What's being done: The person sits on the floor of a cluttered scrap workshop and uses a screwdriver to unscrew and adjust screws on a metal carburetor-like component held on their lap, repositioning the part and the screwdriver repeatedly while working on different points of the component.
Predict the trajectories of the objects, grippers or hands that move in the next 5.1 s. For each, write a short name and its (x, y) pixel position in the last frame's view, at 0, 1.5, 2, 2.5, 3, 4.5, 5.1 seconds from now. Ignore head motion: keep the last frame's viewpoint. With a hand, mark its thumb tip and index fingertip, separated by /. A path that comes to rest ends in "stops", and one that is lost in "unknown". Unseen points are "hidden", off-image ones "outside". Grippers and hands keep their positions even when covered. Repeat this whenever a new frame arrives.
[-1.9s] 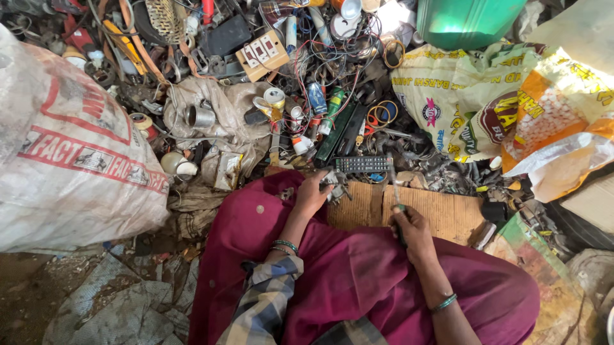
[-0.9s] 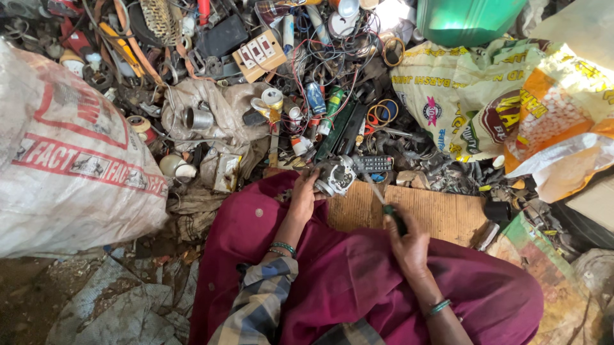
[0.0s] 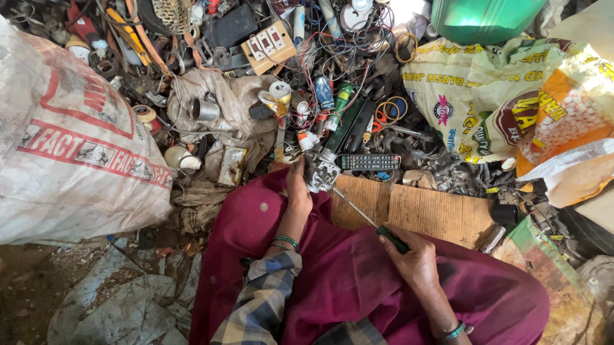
right hand: (382, 239)/(387, 224) (383, 238)/(386, 230) (386, 233)/(394, 230) (382, 234)/(394, 234) (380, 236)/(397, 229) (384, 232)/(391, 221) (378, 234)/(380, 227)

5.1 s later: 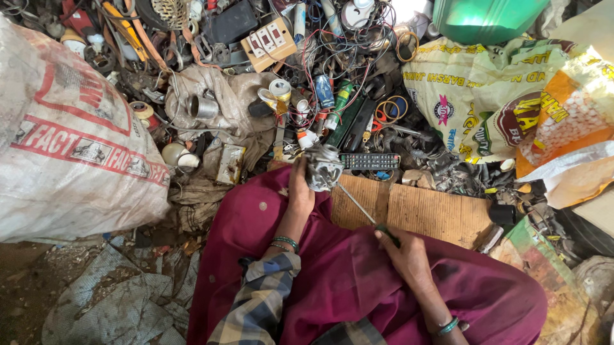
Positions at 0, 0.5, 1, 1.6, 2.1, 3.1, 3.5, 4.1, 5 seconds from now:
metal carburetor: (322, 168) (321, 167) (320, 166) (322, 170) (323, 170) (333, 178) (331, 179) (328, 172) (323, 169)
green-handled screwdriver: (369, 218) (367, 215) (364, 211) (366, 214) (369, 214) (382, 219) (381, 219) (369, 220) (383, 203)
left hand: (302, 158)/(309, 155) (300, 156)/(306, 150) (298, 156)/(302, 154) (300, 157)/(304, 154) (301, 157)/(307, 153) (320, 170)/(320, 163) (315, 165)/(317, 163) (310, 158)/(313, 155) (299, 160)/(308, 153)
right hand: (379, 234)/(380, 227) (376, 238)/(382, 221) (381, 234)/(380, 216) (379, 230)/(392, 233) (376, 232)/(386, 223) (388, 233)/(399, 225) (388, 233)/(399, 225) (379, 235)/(385, 224) (391, 224)/(386, 229)

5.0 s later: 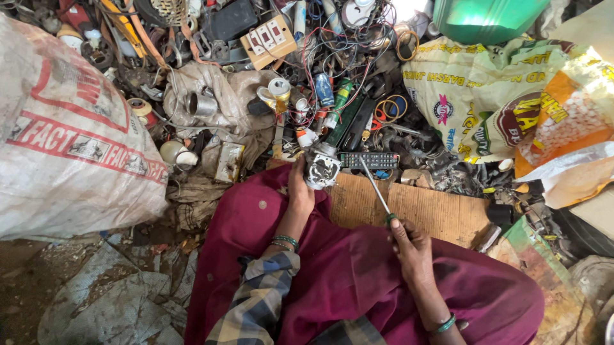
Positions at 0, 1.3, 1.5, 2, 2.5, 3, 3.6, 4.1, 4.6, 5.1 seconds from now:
metal carburetor: (322, 168) (330, 168) (329, 169) (325, 168) (331, 171) (331, 170) (332, 170) (331, 169) (327, 170) (333, 174)
green-handled screwdriver: (383, 201) (363, 222) (366, 219) (363, 222) (369, 219) (370, 218) (371, 218) (371, 218) (413, 200) (399, 201)
left hand: (299, 158)/(307, 152) (310, 155)/(314, 156) (312, 155)/(315, 159) (304, 156)/(309, 157) (315, 157)/(317, 159) (315, 158)/(315, 157) (314, 157)/(317, 158) (315, 158)/(317, 159) (304, 158)/(312, 155) (314, 158)/(323, 157)
right hand: (391, 222)/(386, 228) (379, 233)/(368, 242) (377, 238)/(386, 225) (369, 238)/(376, 226) (378, 233)/(390, 226) (379, 232)/(392, 231) (376, 233)/(393, 231) (375, 232)/(389, 229) (408, 222)/(407, 219) (391, 223)/(393, 215)

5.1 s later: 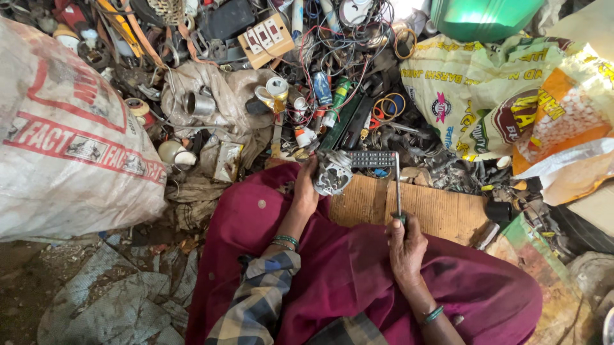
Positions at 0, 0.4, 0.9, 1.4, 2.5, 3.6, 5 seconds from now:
green-handled screwdriver: (398, 199) (371, 210) (371, 213) (373, 212) (373, 211) (375, 210) (393, 208)
right hand: (390, 221)/(392, 214) (374, 228)/(381, 211) (375, 230)/(382, 216) (375, 229)/(383, 214) (385, 229)/(388, 232) (389, 224)/(397, 236) (398, 220)/(399, 215)

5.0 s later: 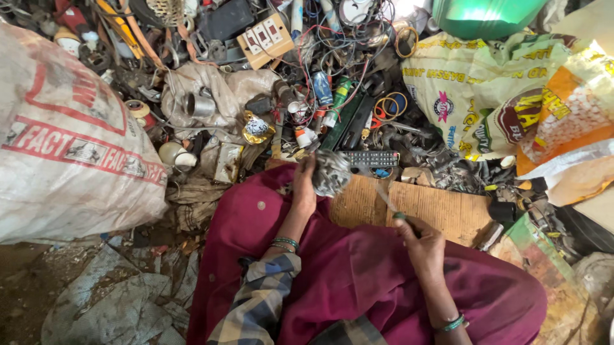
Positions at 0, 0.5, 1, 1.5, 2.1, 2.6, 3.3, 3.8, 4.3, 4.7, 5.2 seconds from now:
green-handled screwdriver: (393, 210) (381, 212) stops
right hand: (399, 222)/(399, 217) (387, 228)/(394, 218) (390, 226)/(390, 232) (388, 229)/(404, 226) (387, 226)/(399, 227) (388, 225)/(398, 223) (386, 228)/(400, 226) (385, 229)/(401, 228) (394, 230)/(400, 226) (392, 225)/(405, 226) (389, 226)/(402, 229)

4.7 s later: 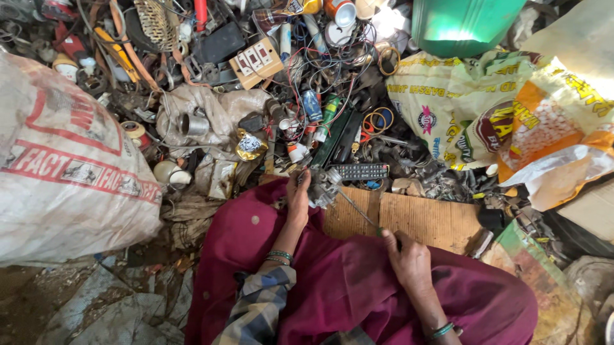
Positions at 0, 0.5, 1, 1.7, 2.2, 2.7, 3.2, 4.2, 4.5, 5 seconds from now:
right hand: (382, 234)/(394, 235) (379, 235)/(392, 238) (377, 238)/(389, 234) (384, 233)/(385, 227) (378, 238)/(383, 227) (380, 236)/(379, 238) (380, 236)/(394, 232) (383, 233)/(391, 230) (370, 238)/(379, 232) (377, 235)/(370, 242)

